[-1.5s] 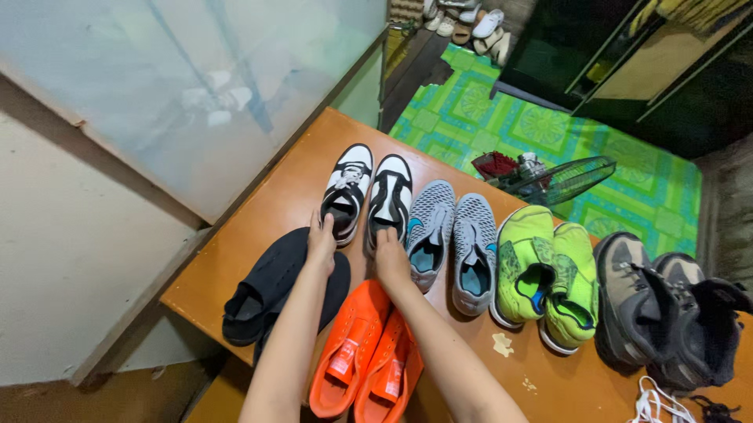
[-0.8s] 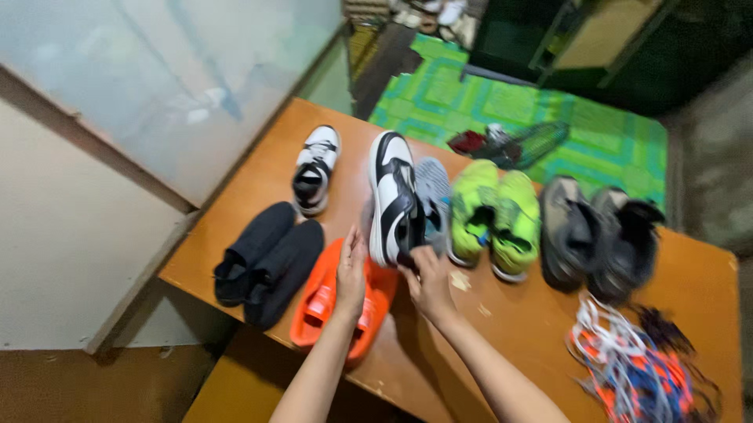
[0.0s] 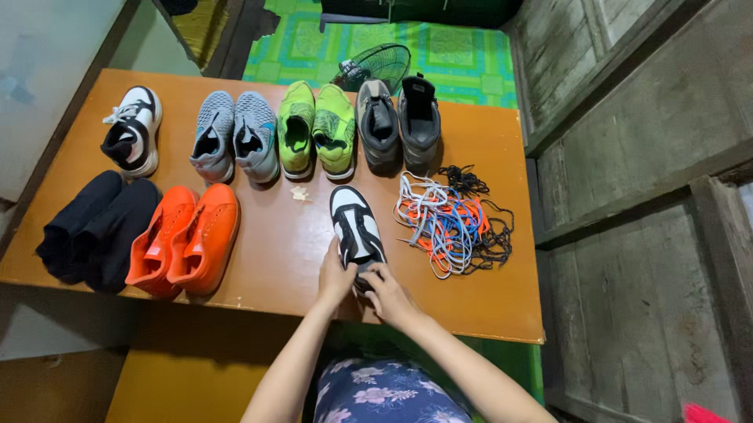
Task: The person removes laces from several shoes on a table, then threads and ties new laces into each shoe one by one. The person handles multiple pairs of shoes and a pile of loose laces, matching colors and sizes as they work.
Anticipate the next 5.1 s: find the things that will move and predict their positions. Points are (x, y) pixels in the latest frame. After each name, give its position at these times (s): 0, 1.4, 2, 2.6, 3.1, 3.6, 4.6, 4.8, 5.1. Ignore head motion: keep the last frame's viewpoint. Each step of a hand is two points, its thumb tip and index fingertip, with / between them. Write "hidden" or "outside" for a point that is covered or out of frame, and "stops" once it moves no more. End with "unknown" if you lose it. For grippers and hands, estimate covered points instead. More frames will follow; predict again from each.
black and white sneaker: (356, 235) (353, 250) stops
white shoelace: (419, 200) (382, 210) (337, 223) (330, 228) (350, 233) stops
gray shoelaces: (446, 235) (446, 235) (446, 235) (446, 235) (446, 235) (446, 235) (427, 235) (410, 225) (382, 218)
left hand: (351, 261)/(336, 234) (353, 233)/(348, 213) (240, 210)/(247, 208) (305, 207)/(319, 199) (339, 258)/(348, 235) (327, 264)/(341, 242) (422, 250)/(428, 228) (411, 221)/(418, 223) (386, 198)/(395, 207)
right hand: (369, 292)/(364, 276) (335, 244)/(330, 240) (433, 217)/(430, 218) (315, 273)/(315, 265) (346, 266)/(344, 256) (402, 249)/(410, 244) (421, 246)/(422, 238) (447, 239)/(456, 211) (401, 274)/(400, 233)

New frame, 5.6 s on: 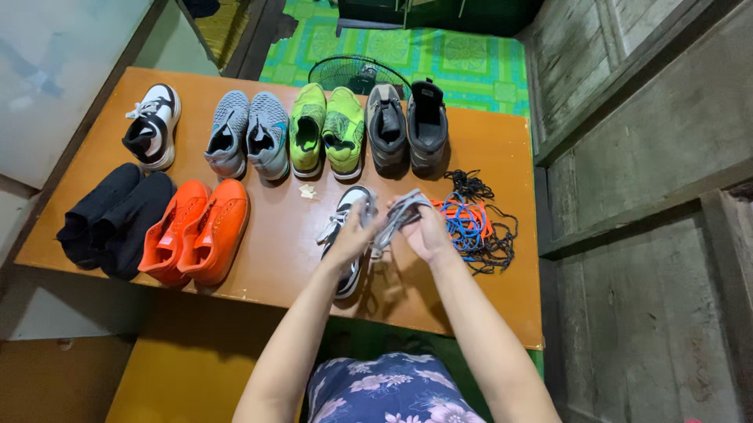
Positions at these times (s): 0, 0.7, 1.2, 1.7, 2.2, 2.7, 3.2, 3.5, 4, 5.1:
gray shoelaces: (391, 217) (304, 175) (286, 180) (230, 132) (230, 123) (235, 128) (233, 138) stops
blue shoelaces: (466, 231) (466, 231) (466, 231) (466, 231) (466, 231) (466, 231) (466, 231) (466, 231) (450, 222) (410, 210)
left hand: (383, 218)/(373, 197) (304, 187)/(317, 194) (296, 195)/(292, 188) (234, 137)/(232, 145) (237, 138)/(229, 122) (233, 154)/(229, 129) (224, 149)/(220, 122) (284, 159)/(287, 136) (405, 232)/(411, 219) (404, 210)/(411, 206)
right hand: (417, 196)/(403, 199) (352, 252)/(340, 242) (305, 156)/(292, 154) (285, 160)/(282, 148) (267, 158)/(265, 149) (254, 174)/(252, 149) (257, 181)/(253, 159) (311, 180)/(308, 168) (456, 228)/(465, 213) (412, 207)/(413, 188)

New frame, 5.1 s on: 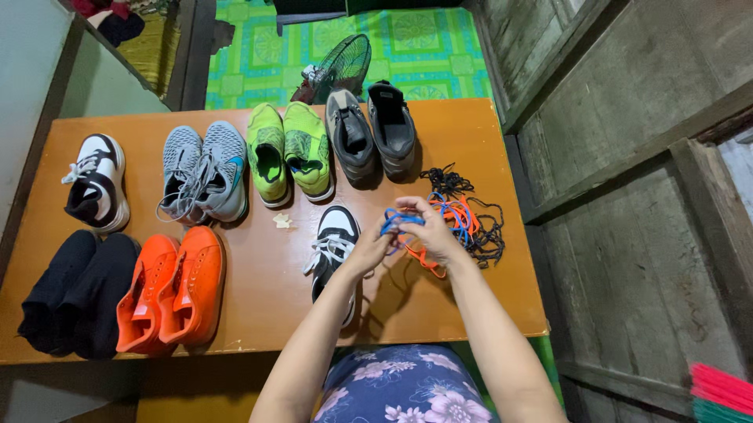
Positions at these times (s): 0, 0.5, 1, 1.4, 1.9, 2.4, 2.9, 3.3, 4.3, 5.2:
blue shoelaces: (400, 222) (348, 202) (361, 204) (368, 213) (304, 208) (346, 213) (299, 206) (291, 204) (275, 126) (298, 167)
left hand: (395, 231)/(401, 225) (348, 208)/(350, 217) (363, 217)/(366, 214) (361, 210)/(374, 203) (281, 185)/(294, 188) (361, 237)/(353, 219) (287, 195)/(300, 203) (291, 216)/(290, 217) (252, 156)/(239, 125) (274, 167)/(261, 151)
right hand: (402, 227)/(400, 206) (459, 222)/(467, 215) (451, 207)/(455, 205) (376, 202)/(375, 199) (377, 252)/(376, 244) (355, 197)/(345, 205) (319, 269)/(313, 245) (328, 202)/(322, 208) (284, 121)/(282, 110) (317, 157)/(318, 152)

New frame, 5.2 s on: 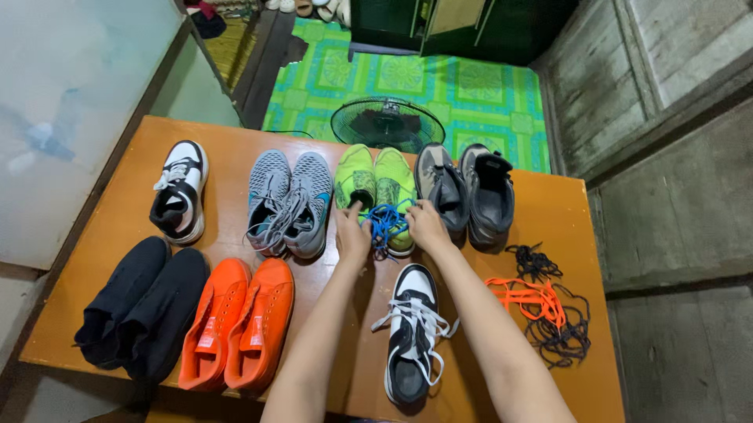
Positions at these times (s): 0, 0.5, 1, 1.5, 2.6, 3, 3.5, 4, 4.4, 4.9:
orange shoelaces: (527, 298) (527, 298) (527, 298) (524, 311) (509, 317) (520, 320) (499, 314) (485, 285) (421, 294) (433, 300)
left hand: (369, 222)/(359, 203) (380, 229)/(362, 205) (484, 301)/(497, 281) (494, 335)/(494, 329) (469, 312)/(464, 304) (499, 341)/(494, 332) (497, 326)/(491, 296) (462, 272)/(473, 265) (403, 264)/(411, 259) (423, 286)/(433, 276)
right hand: (408, 216)/(409, 211) (480, 276)/(475, 269) (552, 321)/(560, 306) (567, 324)/(563, 312) (525, 293)/(511, 278) (505, 315)/(496, 292) (494, 301)/(489, 297) (495, 283)/(490, 272) (463, 310)/(455, 308) (447, 250)/(437, 243)

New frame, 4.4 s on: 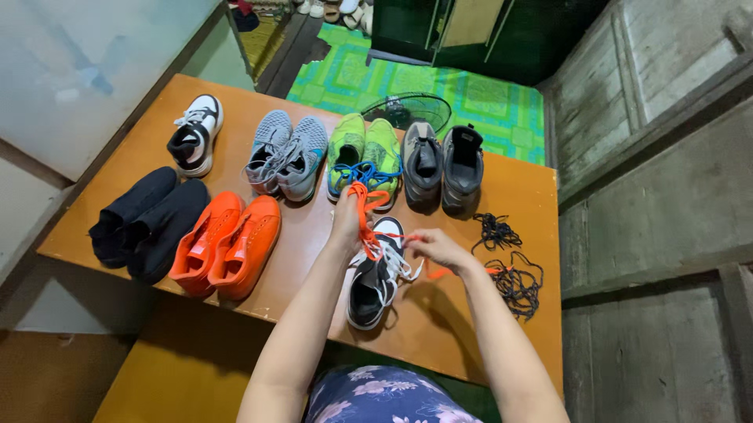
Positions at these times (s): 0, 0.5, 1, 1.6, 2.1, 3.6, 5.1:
orange shoelaces: (369, 217) (374, 213) (311, 201) (251, 187) (228, 237) (214, 234) (214, 234)
small black shoelace bundle: (497, 230) (497, 230) (497, 230) (497, 230) (497, 230) (497, 230) (474, 225)
left hand: (359, 192)/(367, 190) (372, 210)/(383, 206) (295, 178)/(313, 171) (251, 198)/(246, 183) (213, 244)/(213, 232) (414, 261)/(417, 253) (435, 223)/(444, 224)
right hand: (408, 244)/(404, 244) (393, 178)/(386, 171) (333, 236)/(324, 227) (264, 185)/(254, 176) (246, 240)/(242, 234) (447, 247)/(445, 241) (479, 223)/(477, 213)

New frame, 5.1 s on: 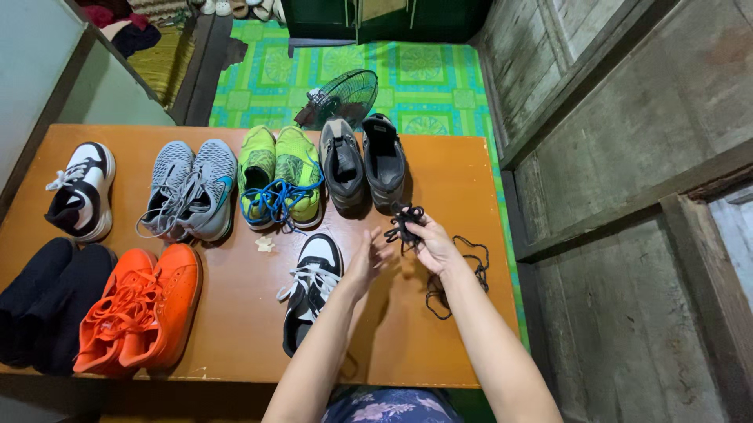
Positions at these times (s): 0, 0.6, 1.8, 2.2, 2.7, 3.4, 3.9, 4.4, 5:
small black shoelace bundle: (406, 226) (369, 233) (265, 232) (277, 229) (353, 182) (360, 176) stops
dark speckled shoelaces: (460, 276) (460, 276) (460, 276) (460, 276) (460, 276) (460, 276) (460, 276) (438, 282) (377, 264)
left hand: (365, 233)/(379, 229) (363, 233)/(359, 223) (271, 225)/(273, 216) (286, 219)/(286, 212) (326, 206)/(324, 193) (334, 225)/(334, 205) (342, 231)/(343, 219) (356, 267)/(363, 257) (350, 248)/(362, 242)
right hand: (409, 224)/(405, 213) (385, 232)/(376, 219) (284, 232)/(280, 213) (278, 239)/(283, 207) (362, 184)/(362, 169) (381, 176)/(367, 154) (433, 210)/(444, 193) (421, 293)/(432, 274) (381, 253)/(378, 243)

